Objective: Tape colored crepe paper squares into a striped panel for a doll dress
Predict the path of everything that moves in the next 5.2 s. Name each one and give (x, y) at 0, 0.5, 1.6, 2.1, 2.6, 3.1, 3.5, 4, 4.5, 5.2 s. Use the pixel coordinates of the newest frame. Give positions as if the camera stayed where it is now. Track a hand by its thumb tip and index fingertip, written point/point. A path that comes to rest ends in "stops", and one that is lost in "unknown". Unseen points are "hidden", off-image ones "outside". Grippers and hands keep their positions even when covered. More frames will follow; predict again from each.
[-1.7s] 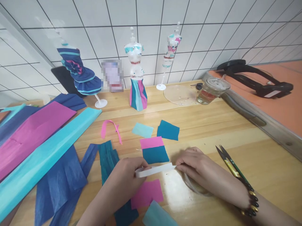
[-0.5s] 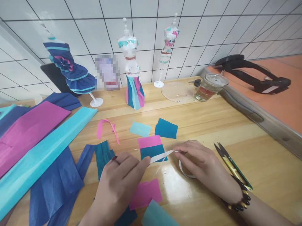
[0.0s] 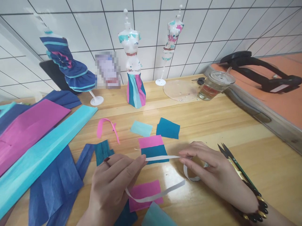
double-sided tape roll: (195, 168) (192, 179) (190, 181) (190, 182) (190, 183) (190, 182) (191, 182) (182, 193) stops
white tape backing strip: (153, 159) (151, 165) (145, 160) (144, 159) (144, 158) (144, 159) (144, 159) (143, 158) (144, 160) (140, 159)
left hand: (139, 165)/(149, 160) (140, 166)/(139, 171) (143, 162)/(140, 172) (142, 160)/(138, 172) (142, 162)/(137, 172) (142, 162)/(137, 171) (142, 162)/(137, 171) (142, 163)/(138, 171) (141, 162)/(135, 172) (139, 164)/(136, 172)
right hand: (185, 160)/(180, 157) (176, 160)/(179, 170) (172, 158)/(171, 152) (171, 158)/(170, 154) (171, 157)/(168, 152) (171, 156)/(169, 154) (171, 156)/(170, 154) (172, 155)/(170, 145) (170, 158)/(161, 155) (156, 160)/(145, 154)

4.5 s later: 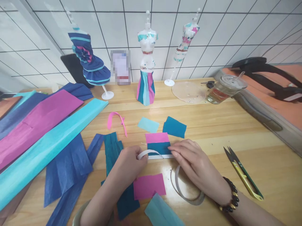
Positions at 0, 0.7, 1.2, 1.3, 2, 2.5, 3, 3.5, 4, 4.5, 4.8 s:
white tape backing strip: (150, 153) (147, 152) (143, 142) (148, 143) (146, 148) (147, 149) (146, 151) (154, 161) (183, 186) (183, 181) (183, 180)
left hand: (147, 155)/(141, 163) (145, 157)/(142, 163) (144, 158)/(141, 162) (144, 158)/(141, 163) (144, 156)/(142, 163) (144, 157)/(142, 163) (143, 159)/(140, 163) (146, 158)/(144, 161) (154, 168)/(158, 161) (149, 158)/(147, 167) (146, 160)/(145, 167)
right hand: (176, 153)/(168, 149) (163, 153)/(152, 147) (147, 131)/(140, 111) (156, 131)/(152, 110) (172, 171)/(163, 153) (178, 170)/(169, 155) (159, 174)/(149, 170) (157, 170)/(145, 167) (159, 161)/(153, 162) (160, 160)/(155, 166) (161, 160)/(156, 166)

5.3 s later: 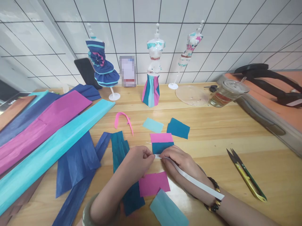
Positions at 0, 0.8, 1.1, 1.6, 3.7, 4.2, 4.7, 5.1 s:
white tape backing strip: (189, 178) (210, 168) (225, 161) (229, 171) hidden (207, 152) stops
left hand: (153, 155)/(152, 163) (151, 157)/(150, 163) (151, 157)/(151, 162) (149, 157)/(150, 163) (149, 157)/(147, 159) stops
right hand: (167, 158)/(161, 164) (193, 154)/(185, 156) (210, 153)/(205, 155) (213, 160)/(204, 160) unknown

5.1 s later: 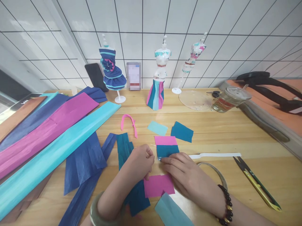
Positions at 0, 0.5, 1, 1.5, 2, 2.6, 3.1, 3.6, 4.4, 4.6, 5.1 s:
white tape backing strip: (212, 154) (212, 154) (212, 154) (212, 154) (212, 154) (212, 154) (212, 154) (212, 154) (212, 154) (218, 152) (214, 158)
light blue crepe paper square: (172, 212) (172, 212) (172, 212) (172, 216) (173, 193) (174, 184) (174, 179) (171, 172) (173, 185) (173, 184) (174, 177)
left hand: (152, 158)/(152, 158) (155, 159)/(154, 159) (155, 159)/(154, 158) (153, 161)/(154, 161) (174, 172)/(168, 175) (169, 178)/(165, 182) (167, 172)/(164, 176) (165, 166)/(161, 168) (166, 176)/(162, 178) (166, 177)/(163, 179) (167, 171)/(162, 174)
right hand: (170, 172)/(160, 168) (170, 172)/(159, 168) (179, 164)/(169, 166) (178, 208)/(180, 212) (178, 180)/(182, 190) (194, 158)/(187, 156) (199, 163)/(190, 158) (187, 168)/(188, 169) (190, 160)/(184, 152) (194, 158)/(188, 154) (204, 161)/(195, 154)

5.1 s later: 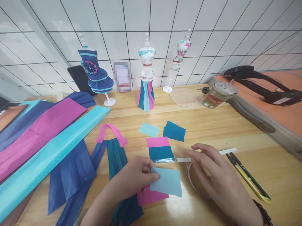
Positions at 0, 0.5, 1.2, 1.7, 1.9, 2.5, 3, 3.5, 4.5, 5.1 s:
light blue crepe paper square: (166, 181) (165, 174) (164, 171) (165, 171) (163, 169) stops
left hand: (159, 176)/(155, 179) (160, 172)/(156, 172) (153, 171)/(148, 168) (156, 170)/(155, 169) (156, 167)/(152, 173) (155, 167)/(152, 165) (153, 166)/(149, 164) (153, 165)/(150, 164) (153, 163)/(151, 161) (153, 163)/(151, 162)
right hand: (195, 162)/(186, 155) (182, 177)/(179, 182) (179, 175)/(170, 170) (185, 179)/(174, 171) (182, 176)/(172, 170) (180, 173)/(171, 167) (180, 174)/(171, 166) (181, 173)/(172, 165) stops

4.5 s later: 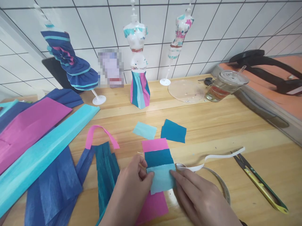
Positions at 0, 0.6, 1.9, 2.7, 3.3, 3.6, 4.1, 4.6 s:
pink crepe paper square: (153, 207) (153, 207) (153, 207) (153, 207) (153, 207) (153, 207) (153, 207) (152, 217)
left hand: (150, 172)/(147, 170) (149, 172)/(147, 170) (149, 171)/(147, 169) (151, 164)/(147, 167) (149, 165)/(148, 168) (144, 162)/(147, 162) (143, 179)/(141, 185) (137, 215)/outside
right hand: (182, 184)/(171, 173) (182, 183)/(171, 172) (182, 182)/(171, 167) (184, 186)/(165, 168) (186, 183)/(172, 167) (185, 181)/(173, 166) (183, 189)/(171, 175) (176, 213)/(160, 200)

